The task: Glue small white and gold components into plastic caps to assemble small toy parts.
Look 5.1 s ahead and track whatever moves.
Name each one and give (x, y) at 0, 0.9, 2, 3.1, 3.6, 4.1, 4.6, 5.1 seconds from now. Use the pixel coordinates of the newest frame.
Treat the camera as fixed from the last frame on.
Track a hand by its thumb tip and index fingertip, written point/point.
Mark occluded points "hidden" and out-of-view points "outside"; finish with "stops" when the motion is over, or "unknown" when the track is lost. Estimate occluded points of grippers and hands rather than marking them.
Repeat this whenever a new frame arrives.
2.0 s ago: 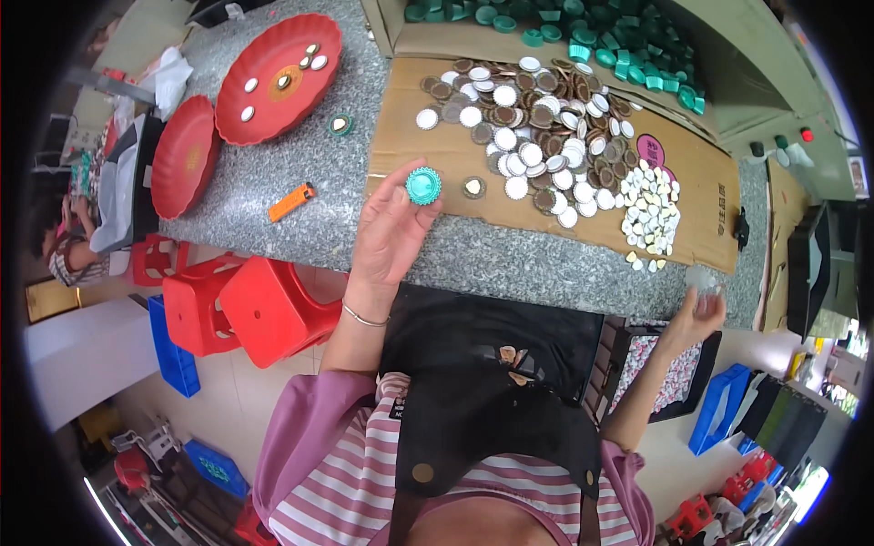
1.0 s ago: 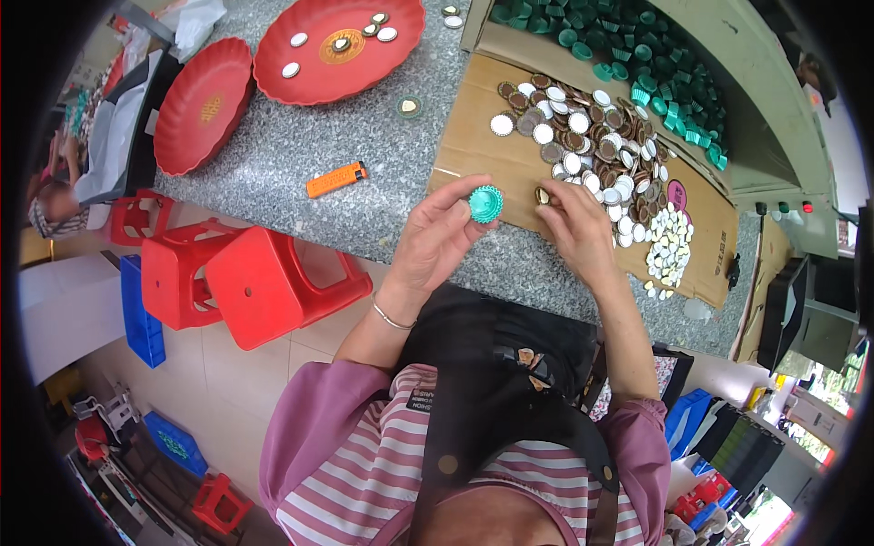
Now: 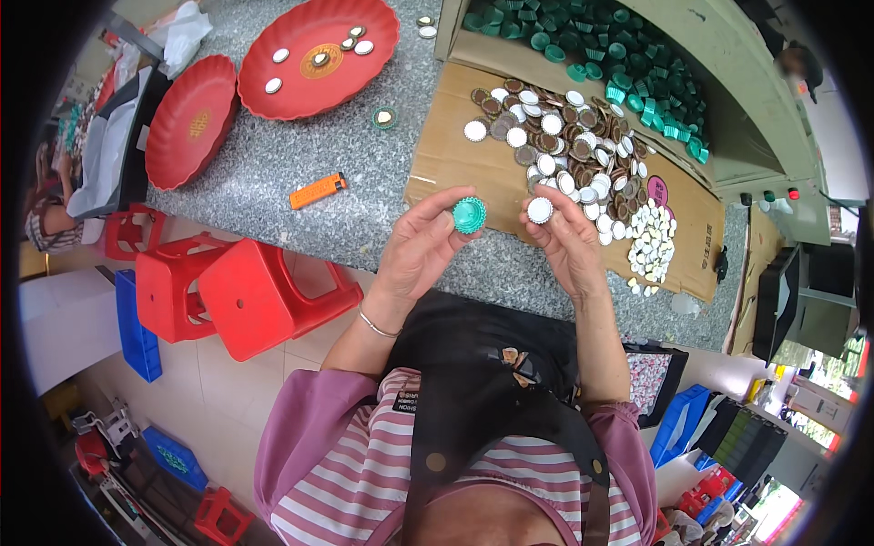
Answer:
green fluted plastic cap: (468, 214) (453, 209) (537, 224) (538, 228) (534, 229) (531, 226) (536, 233) (532, 225)
brown and white disc with gold heart: (539, 210) (506, 208) (552, 229) (551, 233) (543, 237) (537, 234) stops
left hand: (444, 217)/(465, 190) (428, 211)/(449, 186) (524, 228)/(536, 205) (529, 237)/(540, 213) (527, 241)/(540, 215) (526, 241)/(532, 211) (531, 247)/(540, 218) (527, 239)/(533, 210)
right hand: (554, 214)/(538, 190) (520, 220)/(508, 194) (546, 247)/(561, 219) (544, 248)/(558, 223) (533, 250)/(548, 227) (540, 243)/(553, 218) (542, 247)/(547, 227) (536, 245)/(545, 222)

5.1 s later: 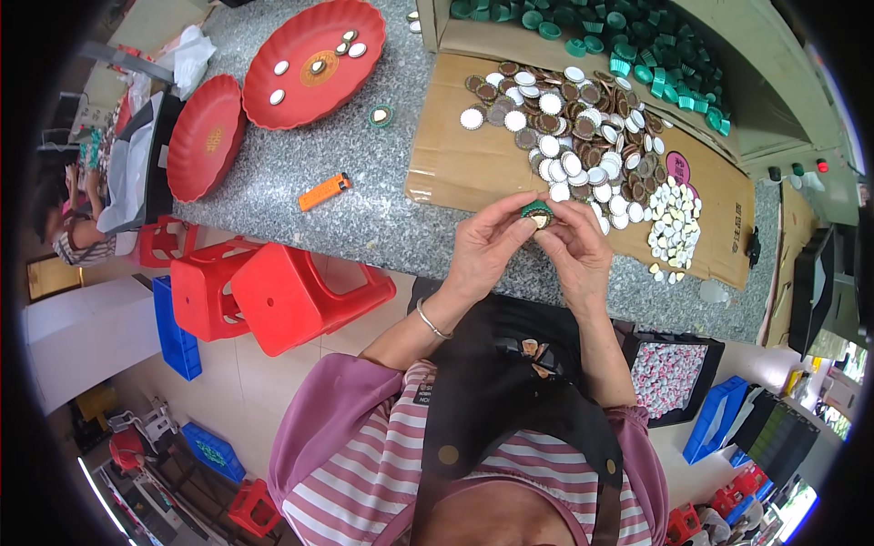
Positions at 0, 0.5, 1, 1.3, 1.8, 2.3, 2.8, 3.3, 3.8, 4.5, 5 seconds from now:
green fluted plastic cap: (535, 210) (533, 211) (532, 208) (536, 211) (530, 218) (531, 218) (533, 221) (533, 229) stops
brown and white disc with gold heart: (538, 218) (535, 220) (535, 215) (540, 213) (536, 221) (540, 220) (542, 223) (541, 231) (542, 236) (543, 228) (543, 226)
left hand: (531, 225)/(536, 195) (527, 226)/(532, 199) (524, 220)/(534, 195) (519, 212)/(532, 188) (516, 221)/(526, 199) (520, 225)/(527, 204) (525, 232)/(530, 210) (523, 240)/(530, 218) (523, 239)/(533, 217) (527, 246)/(539, 226) (527, 243)/(539, 225)
right hand: (542, 232)/(550, 207) (538, 232)/(544, 209) (542, 222)/(549, 208) (550, 219)/(558, 206) (546, 228)/(551, 212) (550, 227)/(551, 214) (551, 232)/(551, 216) (550, 238)/(556, 225) stops

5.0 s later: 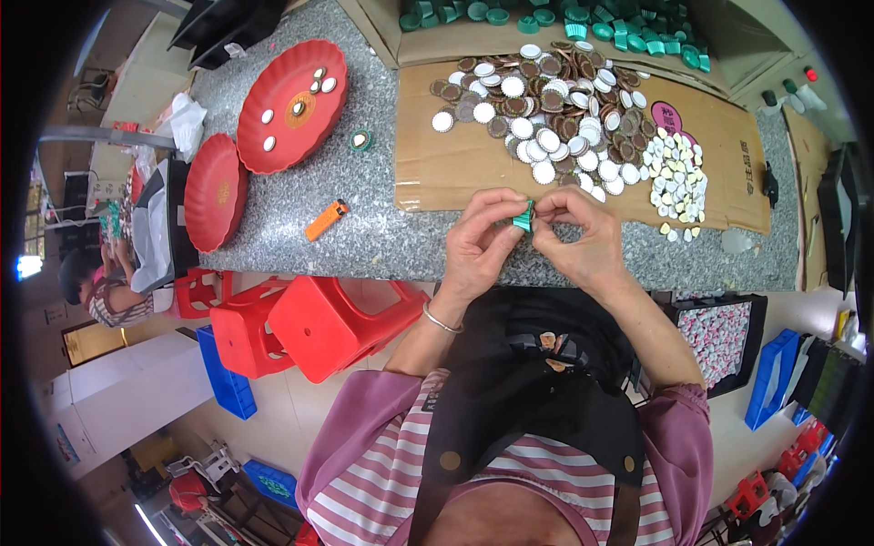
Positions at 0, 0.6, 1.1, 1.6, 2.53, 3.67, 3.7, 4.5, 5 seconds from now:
brown and white disc with gold heart: (531, 210) (532, 209) (533, 209) (529, 207) (535, 208) (546, 207) stops
right hand: (537, 225)/(542, 211) (538, 222)/(543, 195) (537, 221)/(538, 197) (534, 218)/(536, 199) (541, 218)/(546, 196) (542, 227)/(550, 196) stops

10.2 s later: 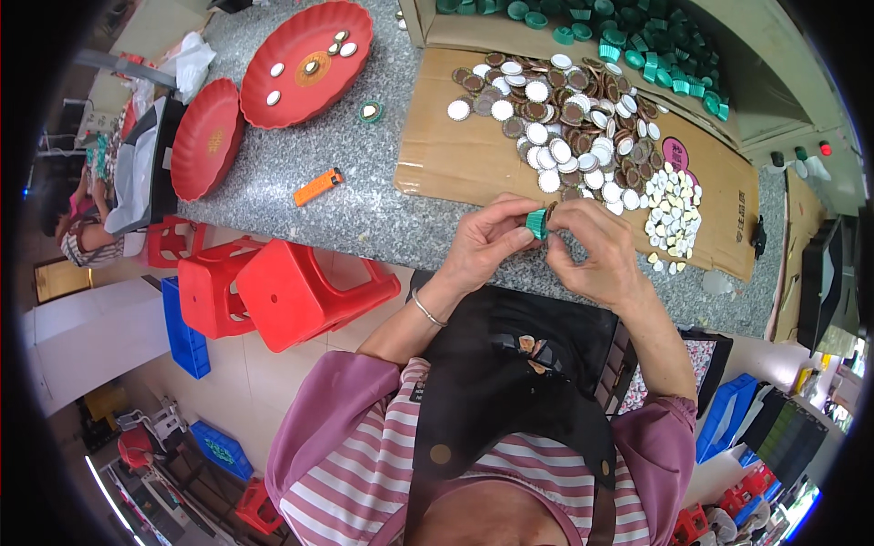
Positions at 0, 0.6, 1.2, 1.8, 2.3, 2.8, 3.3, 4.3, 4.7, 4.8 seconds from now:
green fluted plastic cap: (537, 222) (530, 224) (506, 231) (518, 217) (528, 215) (526, 214) (527, 215) (525, 220) stops
brown and white disc with gold heart: (549, 216) (546, 213) (519, 209) (539, 212) (542, 215) (536, 216) (537, 217) (533, 222) stops
left hand: (529, 237)/(539, 208) (512, 229)/(529, 204) (486, 234)/(507, 207) (504, 227)/(516, 197) (515, 223)/(526, 195) (516, 223)/(528, 194) (516, 223)/(528, 195) (516, 227)/(529, 201) stops
right hand: (563, 233)/(562, 225) (552, 228)/(553, 211) (528, 229)/(526, 201) (543, 237)/(545, 191) (544, 236)/(546, 199) (541, 233)/(539, 206) (541, 238)/(537, 209) (540, 238)/(540, 214) stops

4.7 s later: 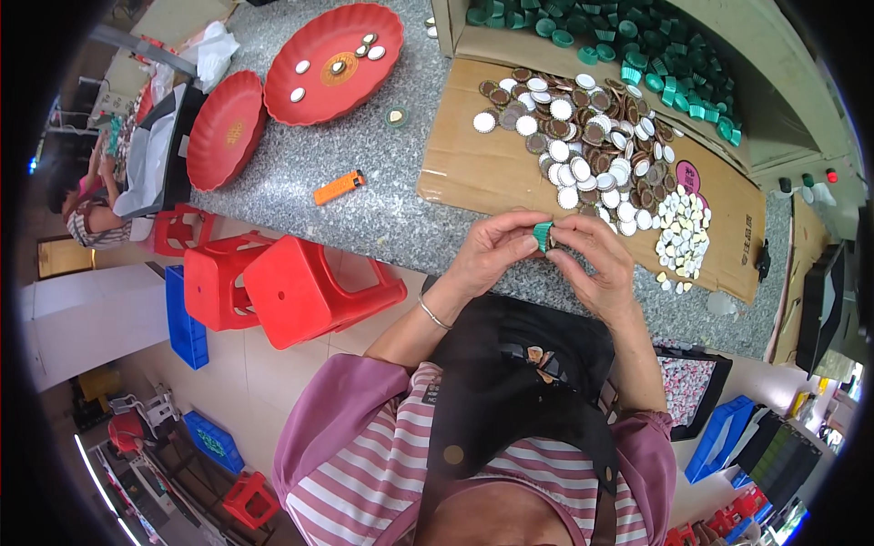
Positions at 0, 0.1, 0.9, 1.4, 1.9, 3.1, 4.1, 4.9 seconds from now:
green fluted plastic cap: (542, 236) (542, 238) (543, 240) (546, 236) (546, 239) (544, 232) (566, 246) (557, 238)
left hand: (532, 242)/(548, 219) (533, 244)/(549, 220) (534, 248)/(549, 222) (541, 252)/(552, 217) (537, 251)/(550, 220) (537, 238)/(547, 215) (551, 260)/(568, 231) (559, 254)/(571, 220)
right hand: (554, 255)/(558, 233) (554, 256)/(557, 235) (562, 252)/(564, 238) (564, 251)/(566, 238) (563, 252)/(562, 240) (547, 248)/(561, 222) (553, 254)/(561, 236) (566, 233)/(563, 217)

